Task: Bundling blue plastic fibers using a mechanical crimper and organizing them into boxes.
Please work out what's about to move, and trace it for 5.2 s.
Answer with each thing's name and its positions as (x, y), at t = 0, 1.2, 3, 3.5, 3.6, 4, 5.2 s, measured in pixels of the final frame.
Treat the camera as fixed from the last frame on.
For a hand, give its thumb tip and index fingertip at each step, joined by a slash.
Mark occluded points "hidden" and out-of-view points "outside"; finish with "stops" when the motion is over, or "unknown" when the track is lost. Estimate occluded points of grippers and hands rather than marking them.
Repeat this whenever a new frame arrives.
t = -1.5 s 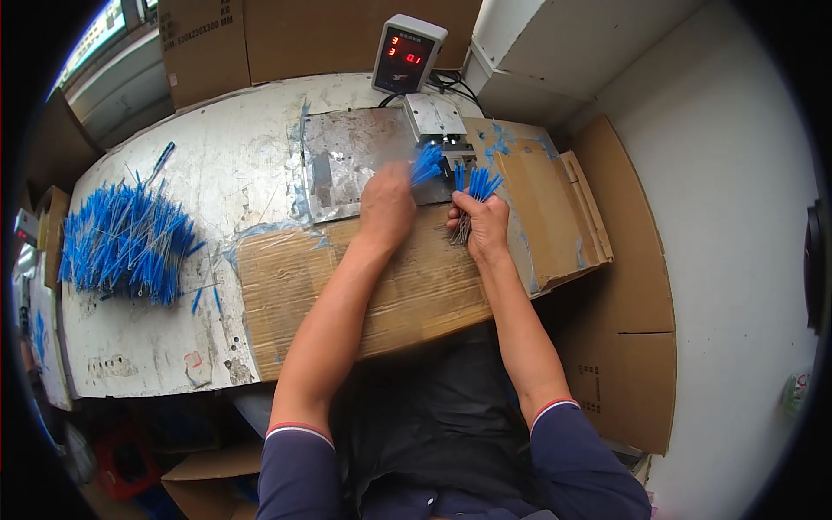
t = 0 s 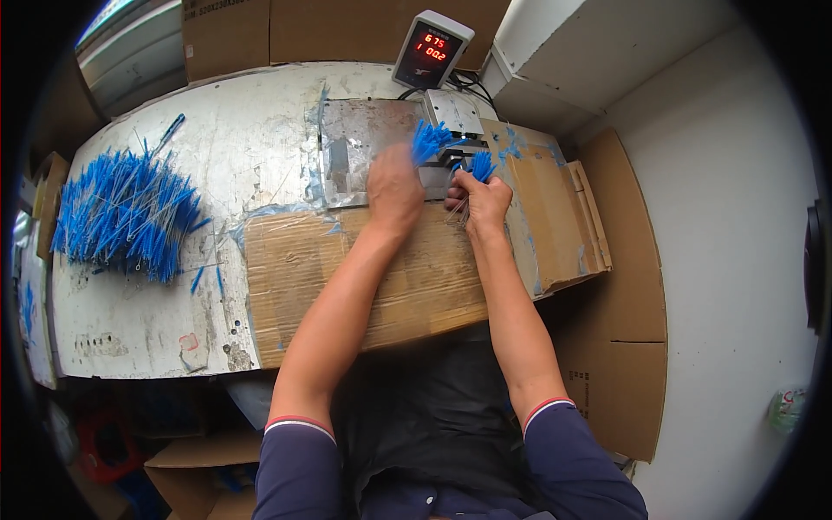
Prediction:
bundle of blue wire-stem brushes: (426, 144) (423, 140) (439, 143) (426, 138) (428, 140) (414, 135) (444, 153)
bundle of blue wire-stem brushes: (480, 173) (484, 178) (453, 178) (452, 190) (454, 191) (480, 177) (480, 184)
left hand: (407, 163)/(411, 155) (405, 166)/(408, 160) (427, 163)/(425, 159) (425, 159)/(421, 153) (427, 161)/(425, 155) (413, 157)/(413, 156) (417, 175)/(421, 165)
right hand: (460, 170)/(463, 176) (460, 182)/(467, 186) (439, 177)/(437, 179) (438, 197)/(438, 190) (441, 199)/(440, 194) (462, 187)/(465, 188) (465, 186)/(469, 183)

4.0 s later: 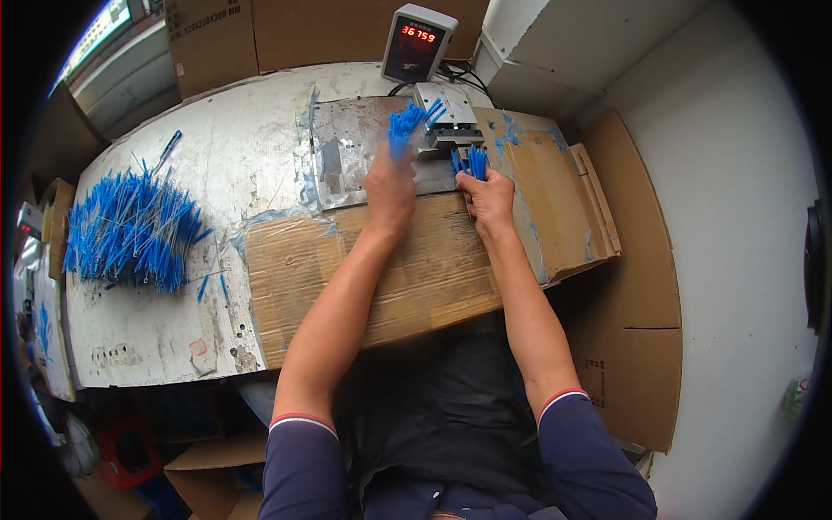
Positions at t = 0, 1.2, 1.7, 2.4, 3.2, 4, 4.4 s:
bundle of blue wire-stem brushes: (404, 129) (437, 145) (425, 132) (403, 124) (398, 123) (437, 142) (440, 148)
left hand: (405, 151)/(406, 150) (412, 169)/(415, 158) (413, 161)/(410, 156) (404, 147)/(405, 142) (403, 146)/(402, 143) (417, 166)/(415, 155) (415, 172)/(417, 162)

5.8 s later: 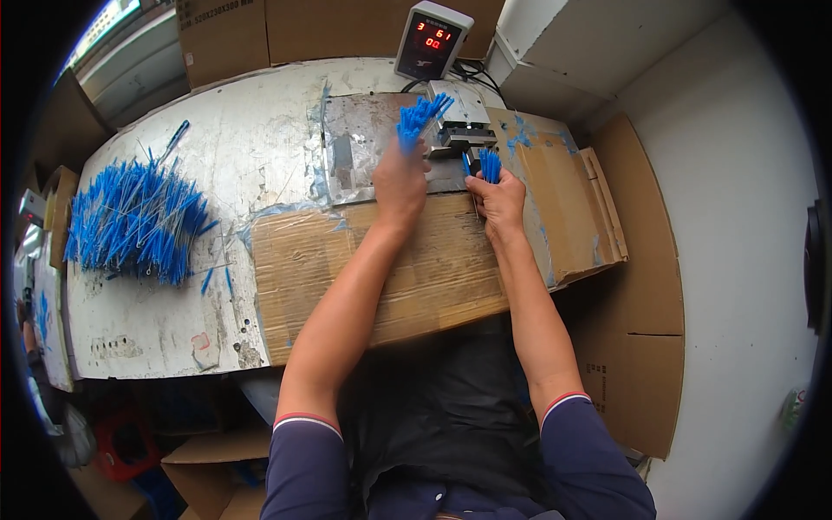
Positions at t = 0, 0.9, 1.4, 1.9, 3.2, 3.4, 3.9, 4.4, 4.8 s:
bundle of blue wire-stem brushes: (415, 123) (452, 146) (454, 149) (443, 132) (425, 128) (447, 139) (455, 146) (427, 126) (428, 127)
bundle of blue wire-stem brushes: (490, 169) (493, 169) (488, 173) (473, 177) (492, 167) (498, 168) (494, 179) (492, 171) (491, 165)
left hand: (421, 147)/(420, 141) (426, 167)/(430, 155) (426, 170)/(432, 159) (433, 159)/(431, 154) (413, 155)/(411, 146) (425, 163)/(425, 152) (428, 169)/(432, 161) (416, 155)/(414, 148) (416, 157)/(414, 146)
right hand: (466, 181)/(475, 175) (478, 167)/(482, 165) (472, 176)/(476, 169) (449, 183)/(454, 178) (472, 169)/(477, 169) (485, 166)/(485, 171) (475, 177)/(480, 179) (468, 173)/(478, 169) (466, 166)/(475, 161)

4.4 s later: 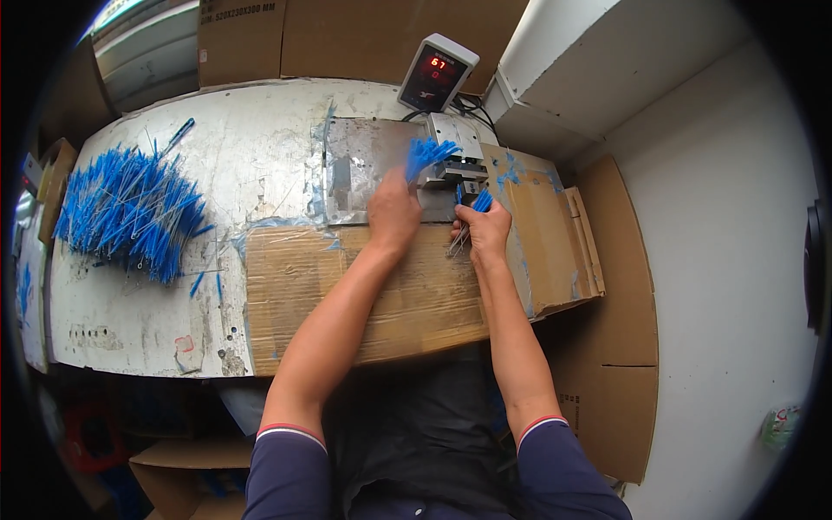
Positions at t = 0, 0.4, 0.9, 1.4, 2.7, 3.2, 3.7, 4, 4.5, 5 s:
bundle of blue wire-stem brushes: (422, 157) (424, 158) (439, 172) (442, 176) (420, 153) (442, 175) (444, 177) (450, 183) (417, 154) (434, 167)
bundle of blue wire-stem brushes: (480, 205) (479, 199) (482, 202) (479, 213) (480, 203) (478, 200) (483, 214) (491, 220) (483, 205) (481, 203)
left hand: (409, 184)/(409, 177) (409, 186)/(408, 175) (414, 194)/(417, 185) (415, 195)/(418, 191) (410, 175)/(406, 173) (417, 194)/(418, 184) (418, 198)/(419, 184) (417, 197)/(424, 191) (401, 182)/(403, 175) (413, 190)/(414, 179)
right hand: (457, 206)/(467, 203) (456, 198)/(464, 195) (470, 197)/(470, 195) (458, 211)/(465, 210) (455, 204)/(467, 204) (458, 199)/(462, 199) (463, 212)/(469, 212) (468, 219)/(478, 221) (457, 210)/(468, 211) (458, 205)/(464, 207)

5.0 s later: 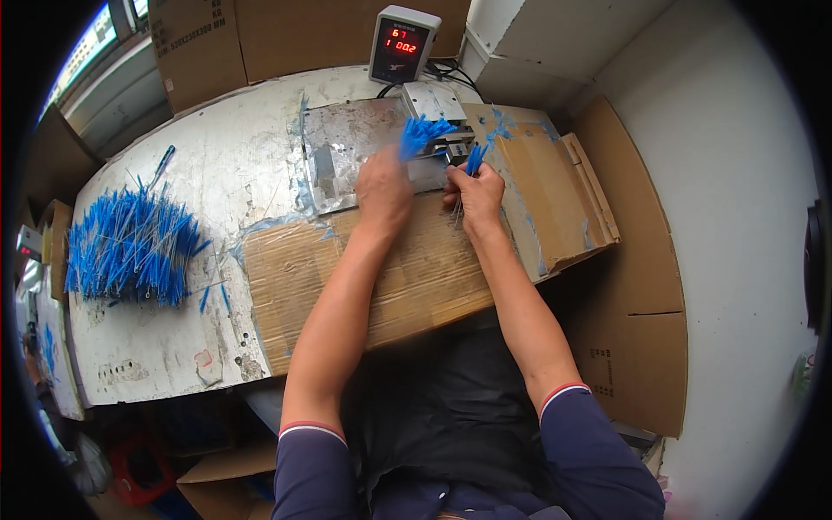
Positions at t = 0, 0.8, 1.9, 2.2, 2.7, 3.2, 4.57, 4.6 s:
bundle of blue wire-stem brushes: (417, 136) (430, 148) (422, 140) (426, 143) (428, 143) (397, 127) stops
left hand: (401, 164)/(399, 152) (404, 173)/(407, 164) (398, 167)/(399, 152) (399, 171)/(401, 155) (401, 168)/(401, 158) (388, 150)/(380, 150) (397, 156)/(390, 156) (395, 153)/(387, 156)

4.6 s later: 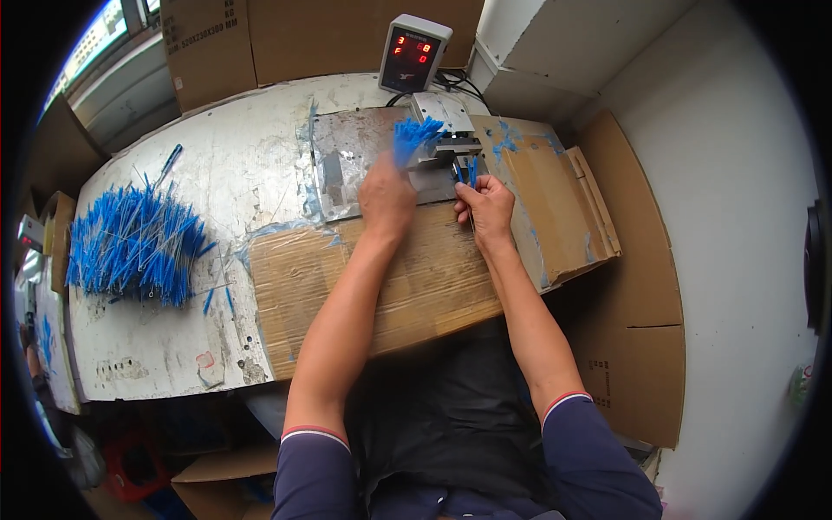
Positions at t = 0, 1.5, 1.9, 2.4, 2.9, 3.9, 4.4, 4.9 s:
bundle of blue wire-stem brushes: (411, 138) (434, 151) (427, 148) (418, 141) (431, 149) (419, 141) (415, 140) (422, 144)
bundle of blue wire-stem brushes: (472, 174) (469, 172) (468, 174) (466, 166) (469, 165) (457, 172) (455, 168) (450, 167)
left hand: (403, 163)/(395, 165) (409, 179)/(408, 165) (405, 175)/(404, 165) stops

